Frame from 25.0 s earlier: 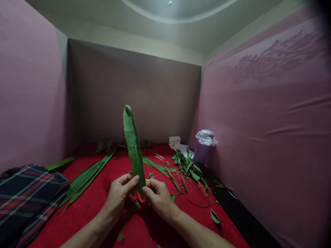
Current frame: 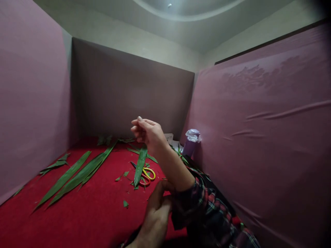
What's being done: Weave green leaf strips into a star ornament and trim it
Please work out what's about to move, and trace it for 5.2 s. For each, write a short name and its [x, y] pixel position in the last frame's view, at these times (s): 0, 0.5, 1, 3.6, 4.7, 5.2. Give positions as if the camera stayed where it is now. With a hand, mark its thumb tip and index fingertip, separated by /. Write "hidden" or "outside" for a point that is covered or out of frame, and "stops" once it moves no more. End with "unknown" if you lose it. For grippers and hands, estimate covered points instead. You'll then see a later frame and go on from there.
dark plaid shirt: [212, 214] [211, 228] [211, 223] outside [212, 247] [202, 233]
left hand: [176, 199]/[177, 190] [177, 193]/[179, 198] [168, 208]/[168, 205] [181, 243]/[180, 245] [177, 230]/[183, 224] outside/[184, 236]

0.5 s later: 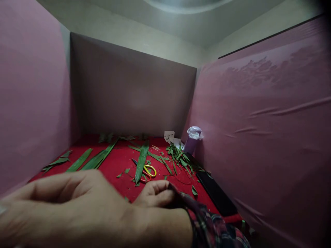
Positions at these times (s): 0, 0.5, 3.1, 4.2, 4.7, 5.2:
dark plaid shirt: [212, 226] [212, 220] outside [212, 243] [202, 229] [219, 233]
left hand: [178, 190]/[180, 195] [169, 205]/[168, 202] [181, 240]/[180, 242] [178, 226]/[183, 221] outside/[184, 232] [182, 230]/[183, 214]

